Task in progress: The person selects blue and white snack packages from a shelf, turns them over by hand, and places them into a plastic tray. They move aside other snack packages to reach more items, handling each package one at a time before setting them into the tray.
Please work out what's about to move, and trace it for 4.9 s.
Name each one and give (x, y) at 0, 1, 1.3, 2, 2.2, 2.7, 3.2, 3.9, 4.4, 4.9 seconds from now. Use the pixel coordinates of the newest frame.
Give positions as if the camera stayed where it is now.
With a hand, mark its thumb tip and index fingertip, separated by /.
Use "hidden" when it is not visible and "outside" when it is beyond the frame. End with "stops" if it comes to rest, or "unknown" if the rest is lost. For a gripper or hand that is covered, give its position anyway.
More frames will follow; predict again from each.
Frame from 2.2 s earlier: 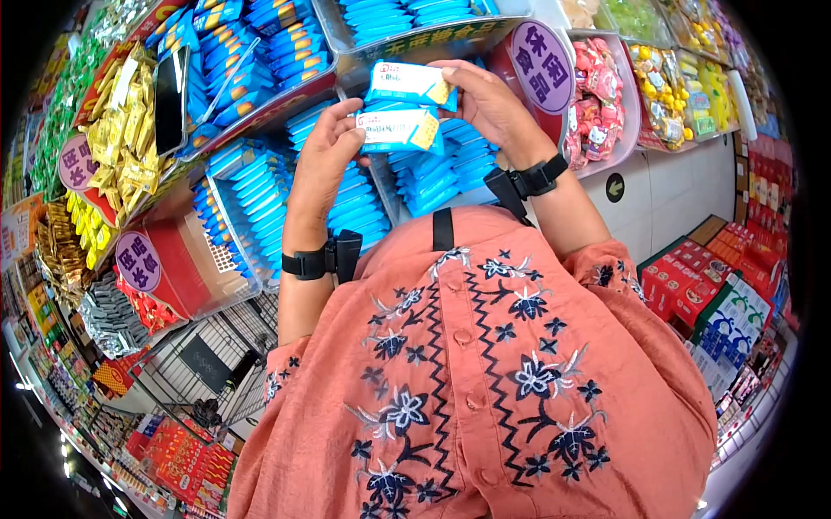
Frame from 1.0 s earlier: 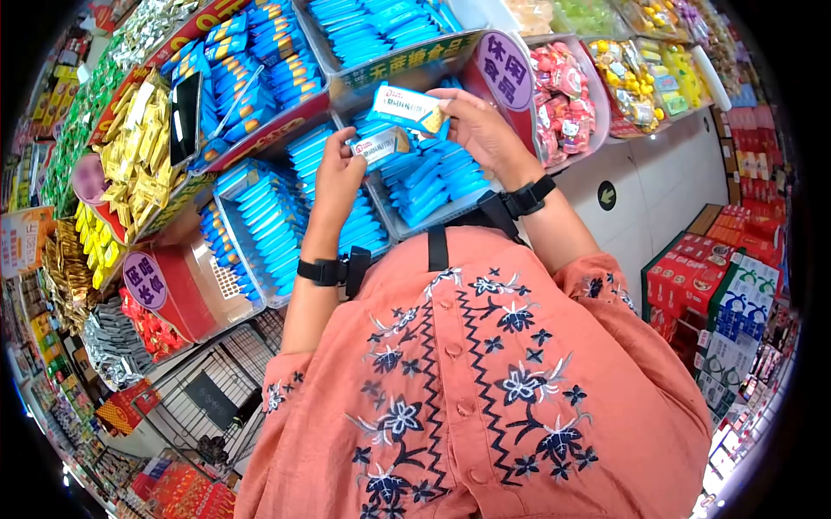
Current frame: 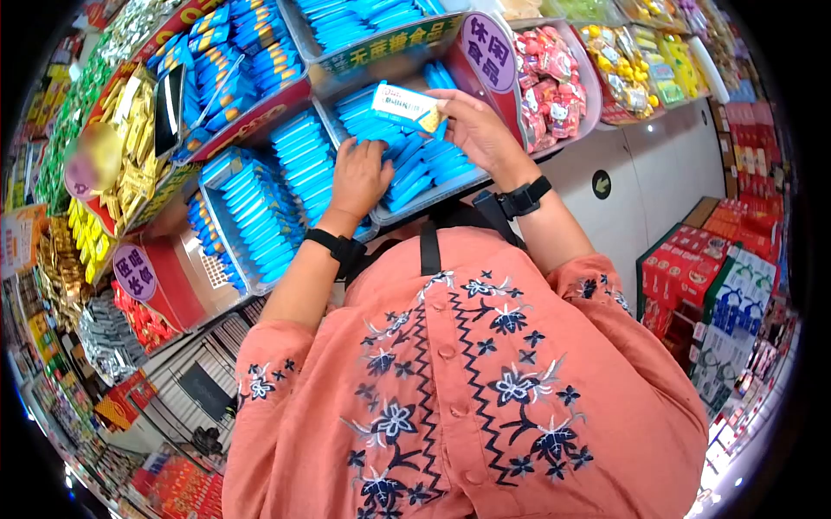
blue and white snack package: (377, 140) (391, 133) (395, 132) hidden hidden hidden hidden (398, 125) (398, 125) (404, 117)
blue and white snack package: (409, 108) (450, 106) (449, 108) (445, 105) (441, 106) (438, 123) (441, 138) (439, 141) (443, 148) (441, 152)
left hand: (389, 162)/(385, 149) (403, 165)/(398, 150) (391, 158)/(385, 148) (385, 144)/(383, 145) (386, 144)/(383, 145) (378, 144)/(379, 143) (384, 150)/(382, 149) (366, 139)/(362, 136) (371, 130)/(367, 122) (387, 112)/(381, 104)
right hand: (442, 101)/(426, 97) (474, 98)/(458, 94) (470, 103)/(455, 98) (469, 99)/(454, 95) (465, 100)/(451, 96) (459, 109)/(442, 108) (456, 122)/(440, 122) (453, 125)/(441, 126) (456, 134)/(446, 133) (455, 136)/(445, 136)

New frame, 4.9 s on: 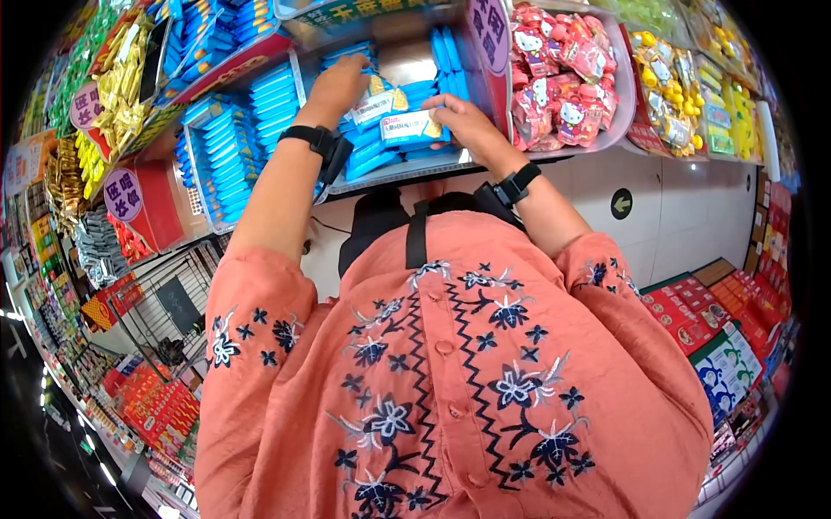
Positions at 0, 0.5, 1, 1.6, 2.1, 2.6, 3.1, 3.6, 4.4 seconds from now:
blue and white snack package: (373, 84) (359, 97) stops
blue and white snack package: (412, 127) (411, 126) (413, 121) (417, 114) stops
left hand: (366, 75)/(364, 64) (371, 117)/(363, 97) (359, 118)/(355, 99) (357, 146)/(359, 129) (348, 122)/(351, 110) (346, 117)/(350, 104) (348, 117)/(351, 104) (348, 120)/(355, 109) (350, 126)/(356, 114)
right hand: (431, 113)/(423, 110) (431, 111)/(422, 106) (435, 109)/(425, 102) (440, 104)/(431, 95) (446, 98)/(436, 91) stops

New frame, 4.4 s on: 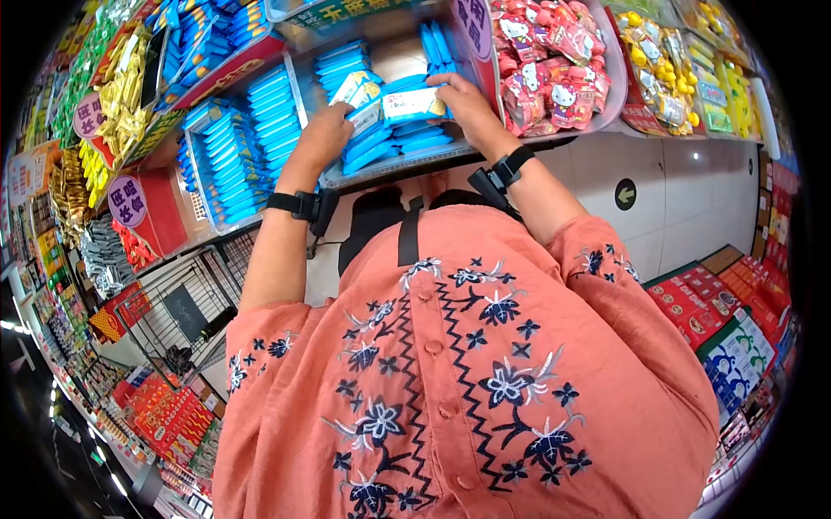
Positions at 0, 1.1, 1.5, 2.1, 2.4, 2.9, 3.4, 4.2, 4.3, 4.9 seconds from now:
blue and white snack package: hidden hidden hidden hidden (371, 130) (366, 129) (365, 127) (361, 110) stops
left hand: (345, 121)/(351, 110) (353, 144)/(356, 125) (339, 122)/(339, 110) (355, 149)/(350, 134) (357, 147)/(354, 134) (347, 130)/(349, 119) (346, 126)/(348, 117) (339, 114)/(343, 107) stops

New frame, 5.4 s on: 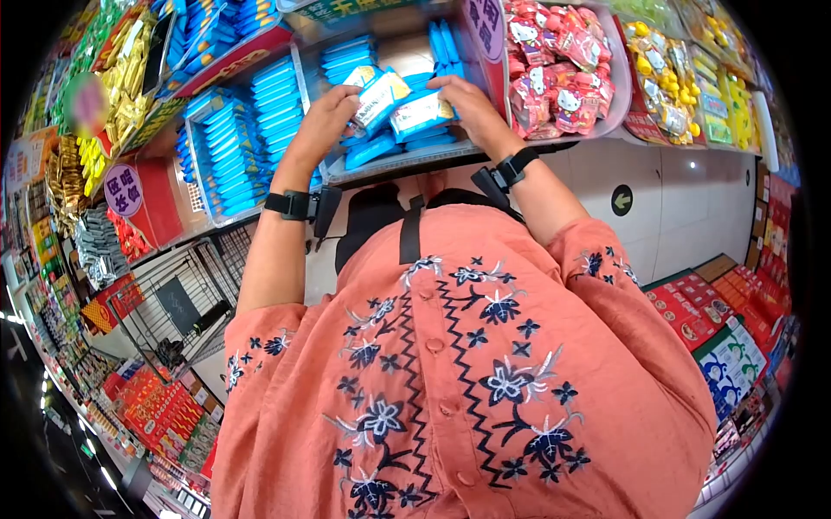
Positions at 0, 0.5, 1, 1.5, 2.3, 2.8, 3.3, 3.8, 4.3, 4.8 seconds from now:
blue and white snack package: hidden hidden hidden (374, 115) (359, 125) (357, 122) (367, 129) (374, 141) stops
blue and white snack package: (380, 100) (397, 99) (405, 90) (409, 88) (411, 84) (411, 83) (412, 83) (402, 94) (379, 115) (375, 115)
left hand: (355, 99)/(363, 94) (375, 97)/(380, 96) (373, 110)/(369, 103) (372, 146)/(363, 132) (351, 118)/(347, 112) (349, 113)/(348, 110) (359, 126)/(355, 119) (366, 109)/(364, 103) (363, 124)/(354, 119) (365, 147)/(354, 137)
right hand: (441, 91)/(427, 86) (435, 85)/(423, 89) (428, 85)/(424, 92) (431, 84)/(427, 90) (434, 83)/(431, 90) (434, 82)/(432, 90) (436, 80)/(431, 86) (425, 88)/(418, 92) (424, 96)/(423, 94) (441, 90)/(436, 84)

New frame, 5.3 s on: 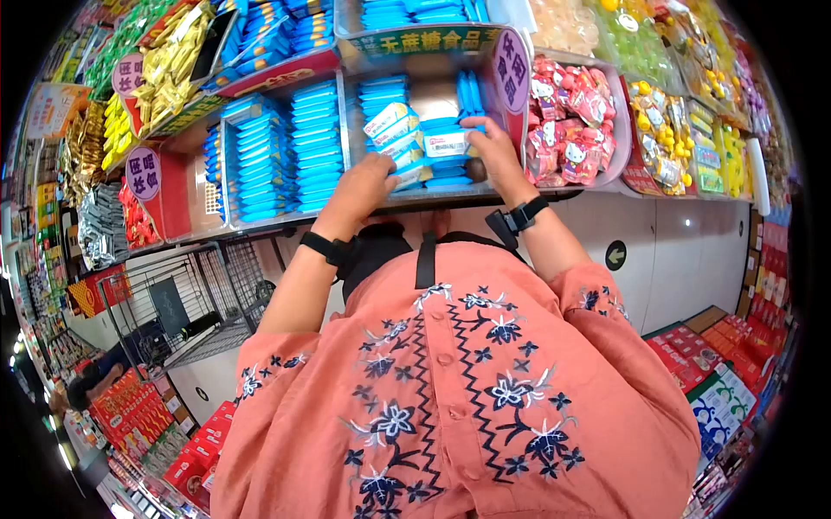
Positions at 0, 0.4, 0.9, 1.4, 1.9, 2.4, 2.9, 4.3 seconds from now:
blue and white snack package: (449, 144) (430, 161) (405, 176) (405, 176) hidden hidden hidden hidden
blue and white snack package: (409, 175) (396, 168) (355, 145) (309, 128) (398, 160) (416, 179) stops
blue and white snack package: hidden hidden hidden hidden hidden hidden outside (314, 23)
left hand: (396, 179)/(391, 170) (402, 161)/(390, 142) (347, 158)/(341, 152) (290, 137)/(299, 132) (337, 143)/(343, 138) (287, 144)/(295, 140) (275, 133)/(282, 128) (271, 85)/(251, 44)
right hand: (467, 134)/(462, 125) (443, 145)/(435, 136) (443, 142)/(440, 138) (357, 109)/(361, 102) (412, 144)/(417, 142) (420, 103)/(426, 93) outside (309, 7)/(309, 5)

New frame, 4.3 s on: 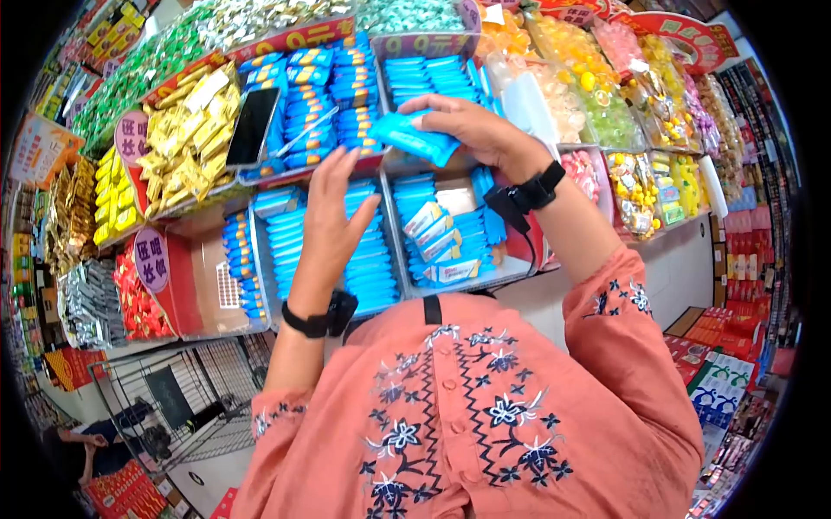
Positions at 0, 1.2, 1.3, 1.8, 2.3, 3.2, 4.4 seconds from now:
blue and white snack package: (414, 139) (340, 189) (341, 186) (333, 188) (332, 191) (330, 236) (414, 174)
left hand: (369, 198)/(356, 152) (324, 209)/(325, 198) (318, 206)/(319, 195) (303, 205)/(308, 196) (304, 207)/(308, 197) (322, 247)/(314, 232) (349, 229)/(342, 218)
right hand: (415, 123)/(402, 114) (364, 169)/(362, 167) (367, 172)/(363, 171) (358, 182)/(353, 179) (357, 186)/(352, 181) (346, 231)/(350, 225) (424, 175)/(421, 164)

